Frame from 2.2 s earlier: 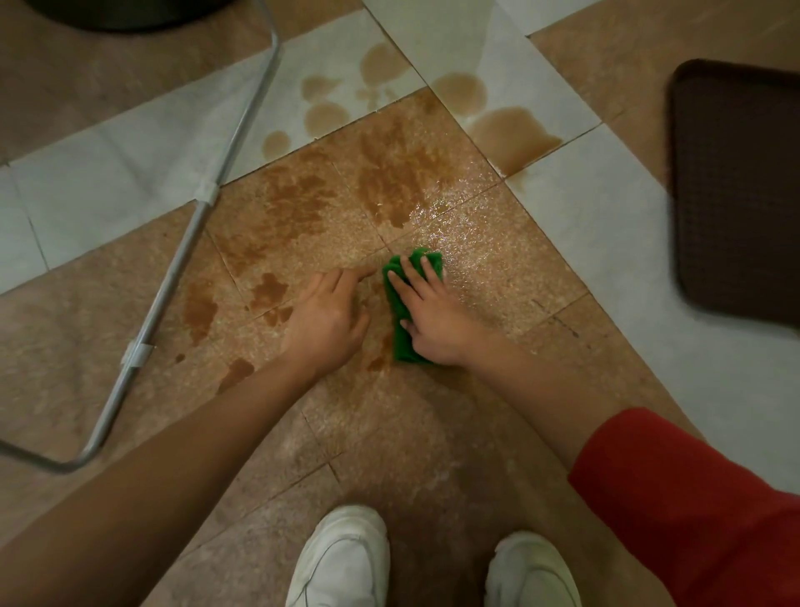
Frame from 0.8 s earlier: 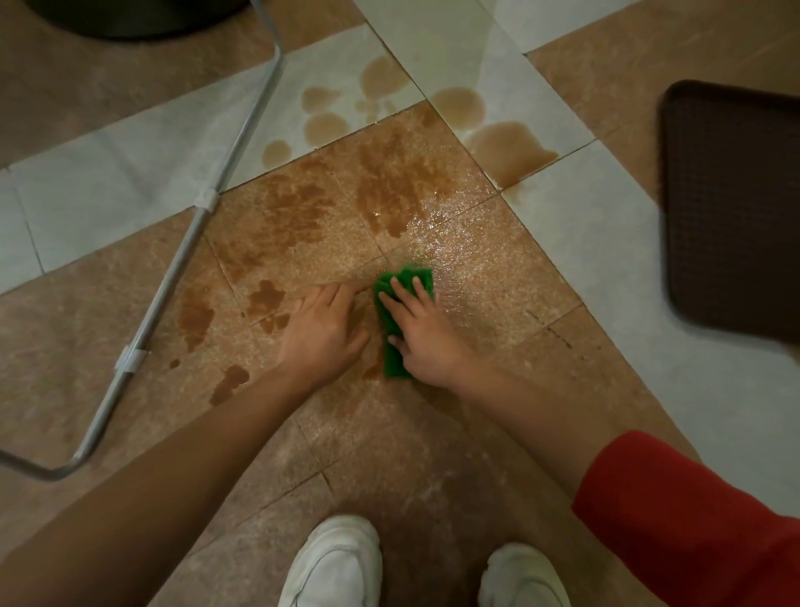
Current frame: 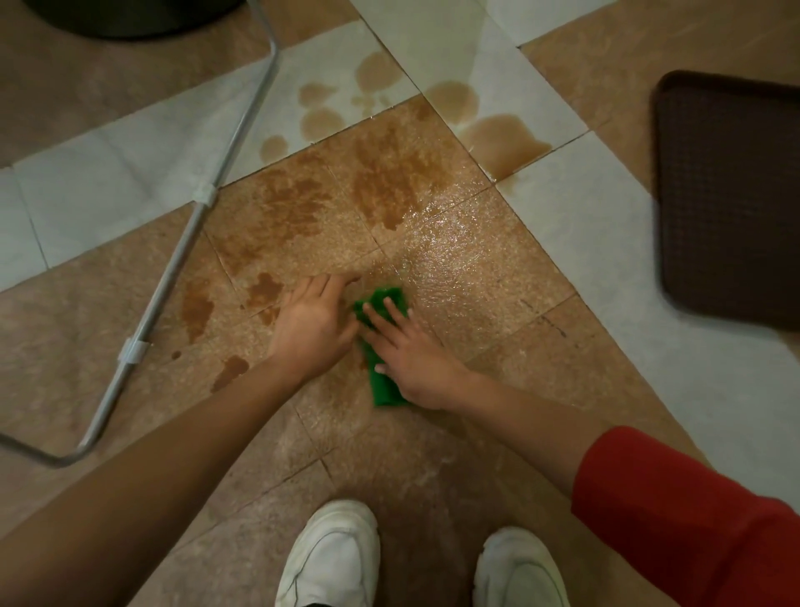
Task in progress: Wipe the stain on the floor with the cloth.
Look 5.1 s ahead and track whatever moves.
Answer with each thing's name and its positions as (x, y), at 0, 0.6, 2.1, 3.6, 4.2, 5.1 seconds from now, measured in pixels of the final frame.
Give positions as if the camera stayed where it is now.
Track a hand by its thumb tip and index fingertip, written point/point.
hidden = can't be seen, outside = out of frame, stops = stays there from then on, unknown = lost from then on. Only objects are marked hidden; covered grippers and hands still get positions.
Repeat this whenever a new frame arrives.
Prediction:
green cloth: (385, 345) (370, 340) (441, 273) (404, 293) (418, 318) (489, 283)
left hand: (352, 318)/(353, 279) (345, 319)/(350, 279) (378, 300)/(383, 257) (340, 299)/(342, 259) (374, 302)/(378, 261) (392, 306)/(400, 264)
right hand: (373, 362)/(356, 315) (357, 353)/(343, 309) (427, 276)/(428, 234) (399, 306)/(384, 260) (401, 342)/(399, 286) (468, 287)/(478, 246)

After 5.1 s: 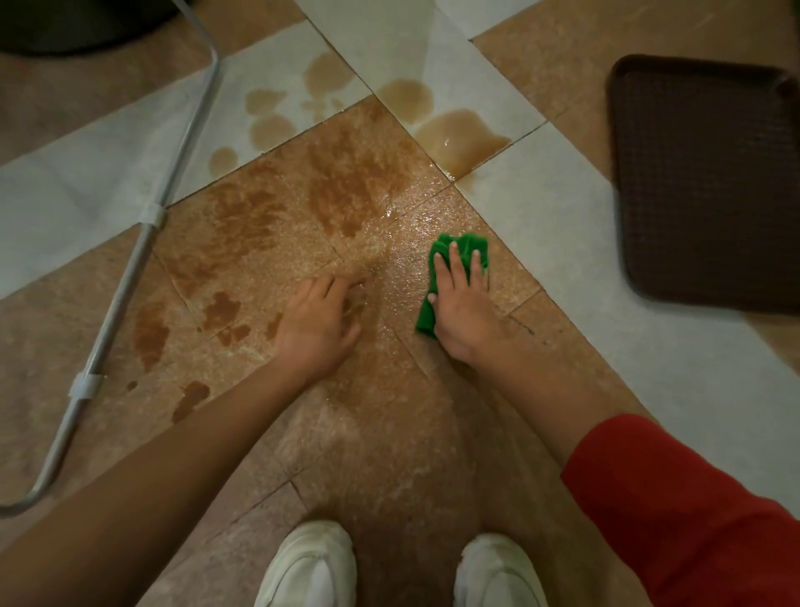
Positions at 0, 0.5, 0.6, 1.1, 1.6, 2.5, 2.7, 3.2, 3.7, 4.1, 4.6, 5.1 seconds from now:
green cloth: (452, 285) (378, 312) (363, 321) (288, 331) (268, 344) (249, 360) (267, 334) (278, 338) (274, 319) (268, 318) (263, 306) (263, 321)
left hand: (353, 318)/(358, 274) (287, 348)/(284, 300) (278, 345)/(271, 298) (223, 344)/(211, 302) (225, 353)/(206, 304) (198, 364)/(173, 311) (207, 371)/(186, 314) (272, 343)/(259, 302) (299, 308)/(272, 270) (289, 313)/(279, 269) (293, 301)/(275, 261) (281, 323)/(277, 288)
right hand: (431, 291)/(439, 248) (359, 326)/(355, 280) (347, 338)/(338, 291) (274, 344)/(261, 302) (260, 362)/(238, 321) (239, 378)/(215, 339) (255, 348)/(236, 306) (298, 347)/(283, 285) (319, 321)/(323, 274) (316, 319)/(325, 279) (322, 316)/(329, 278) (314, 322)/(321, 292)

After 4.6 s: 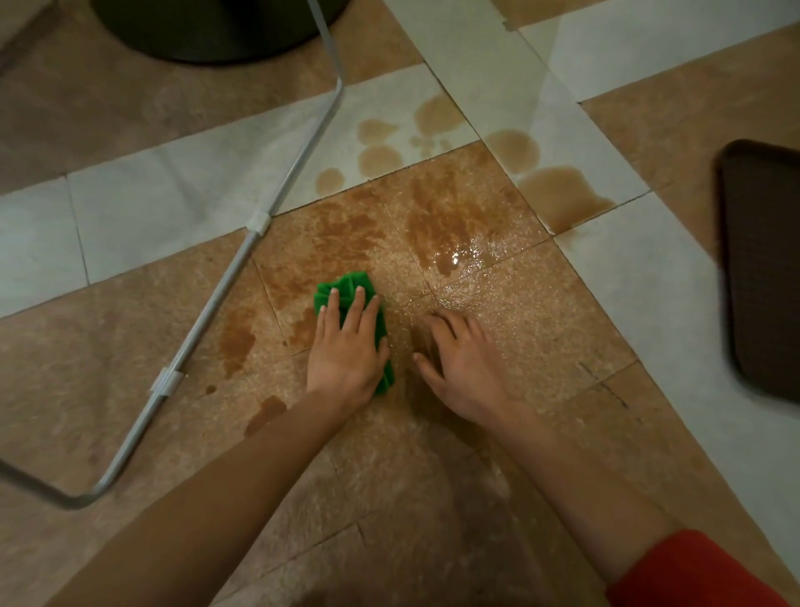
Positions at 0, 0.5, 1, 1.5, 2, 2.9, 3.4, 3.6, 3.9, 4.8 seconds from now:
green cloth: (354, 330) (348, 345) (333, 344) (305, 336) (307, 341) (327, 344) (332, 358) (318, 335) (313, 346) (299, 381)
left hand: (385, 331)/(372, 288) (368, 351)/(365, 314) (351, 353)/(352, 319) (325, 338)/(324, 301) (329, 339)/(321, 292) (345, 351)/(348, 299) (342, 366)/(355, 320) (343, 342)/(343, 288) (333, 354)/(339, 299) (321, 389)/(325, 335)
right hand: (415, 352)/(423, 314) (405, 356)/(412, 326) (396, 350)/(403, 322) (396, 352)/(401, 316) (396, 355)/(402, 311) (386, 337)/(401, 300) (385, 343)/(402, 299) (378, 351)/(393, 305) (373, 362)/(384, 315) (355, 374)/(364, 330)

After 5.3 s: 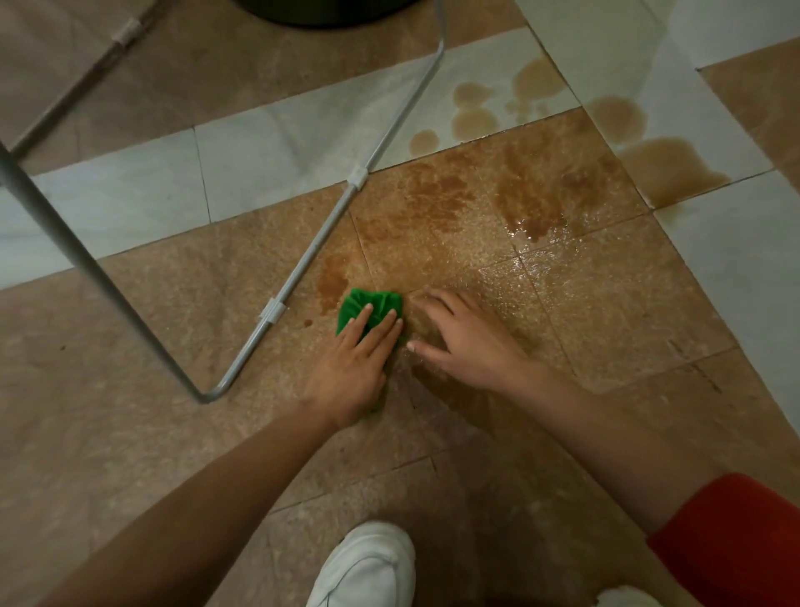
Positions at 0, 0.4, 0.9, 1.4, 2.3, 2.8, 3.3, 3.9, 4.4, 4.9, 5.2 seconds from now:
green cloth: (369, 339) (349, 336) (366, 333) (379, 313) (392, 292) (393, 270) (388, 258) (393, 277) (404, 308) (390, 311) (387, 302)
left hand: (386, 366)/(399, 313) (375, 351)/(381, 299) (384, 353)/(398, 311) (391, 328)/(409, 278) (408, 302)/(421, 262) (412, 279)/(422, 236) (403, 255)/(395, 206) (397, 270)/(403, 222) (414, 308)/(415, 257) (370, 304)/(373, 257) (347, 303)/(340, 251)
right hand: (406, 339)/(410, 290) (411, 335)/(420, 287) (412, 327)/(419, 277) (437, 321)/(441, 275) (443, 308)/(442, 276) (445, 303)/(448, 275) (442, 293)/(446, 263) (429, 294)/(433, 248) (429, 292)/(434, 249) (378, 300)/(387, 257) (358, 307)/(367, 251)

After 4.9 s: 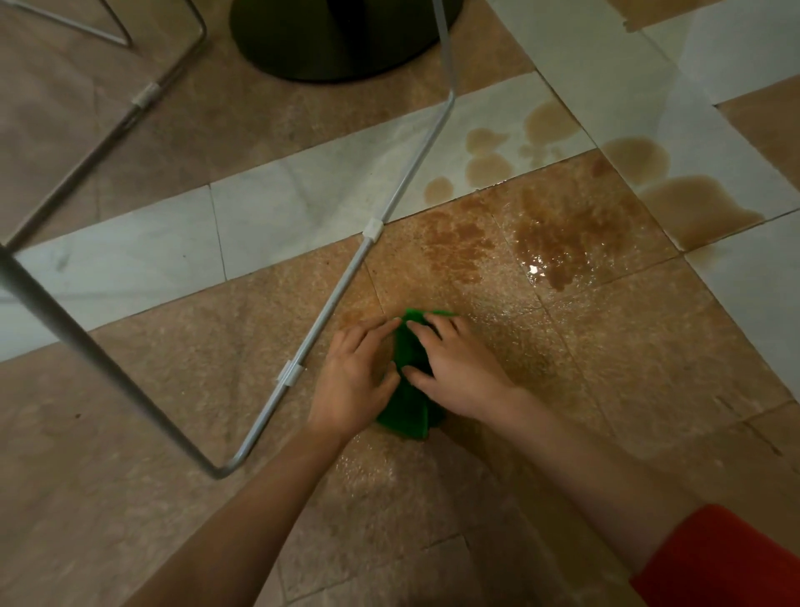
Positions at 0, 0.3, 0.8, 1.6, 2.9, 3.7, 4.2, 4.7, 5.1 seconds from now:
green cloth: (412, 373) (409, 361) (393, 336) (360, 353) (360, 373) (364, 356) (357, 399) (369, 375) (374, 351)
left hand: (392, 366)/(394, 316) (367, 365)/(359, 312) (331, 358)/(317, 310) (314, 344)/(309, 304) (317, 342)/(310, 305) (321, 348)/(315, 308) (317, 346)/(313, 306) (320, 344)/(315, 305) (339, 343)/(334, 297)
right hand: (400, 362)/(407, 314) (379, 368)/(386, 308) (375, 343)/(351, 296) (348, 361)/(321, 329) (355, 386)/(323, 349) (360, 373)/(332, 324) (342, 407)/(311, 373) (358, 377)/(330, 342) (371, 360)/(342, 318)

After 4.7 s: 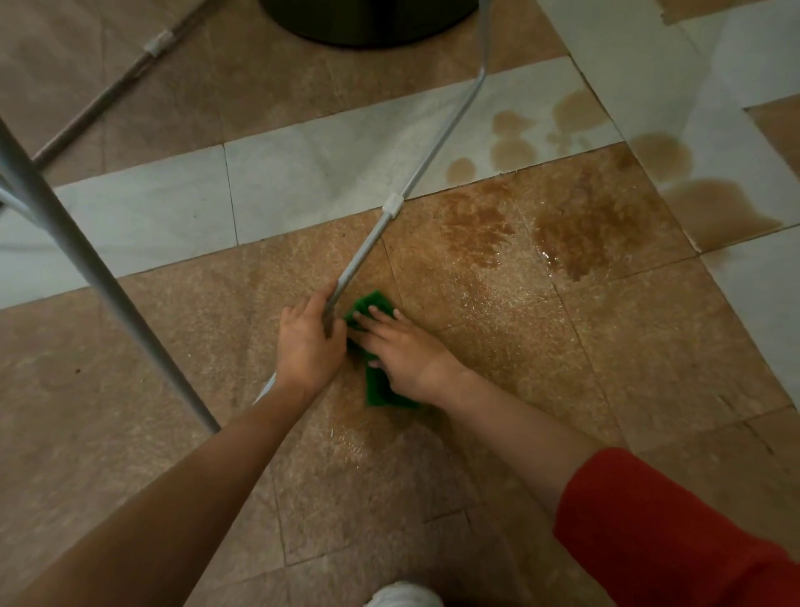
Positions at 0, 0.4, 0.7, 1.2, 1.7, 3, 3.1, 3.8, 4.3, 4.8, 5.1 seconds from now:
green cloth: (381, 350) (388, 328) (403, 307) (424, 296) (420, 290) (496, 277) (497, 277) (494, 265) (500, 238) (470, 224) (459, 244)
left hand: (335, 316)/(331, 276) (354, 316)/(351, 269) (368, 301)/(366, 258) (390, 288)/(393, 246) (388, 280)/(393, 237) (446, 277)/(452, 231) (452, 272)/(458, 225) (451, 258)/(455, 216) (456, 246)/(458, 208) (446, 236)/(446, 203) (440, 217)/(446, 189)
right hand: (371, 352)/(344, 315) (384, 336)/(357, 292) (395, 326)/(379, 268) (416, 306)/(396, 260) (411, 296)/(390, 256) (489, 289)/(482, 239) (486, 291)/(483, 242) (489, 274)/(479, 228) (487, 239)/(493, 197) (454, 228)/(457, 185) (454, 256)/(438, 219)

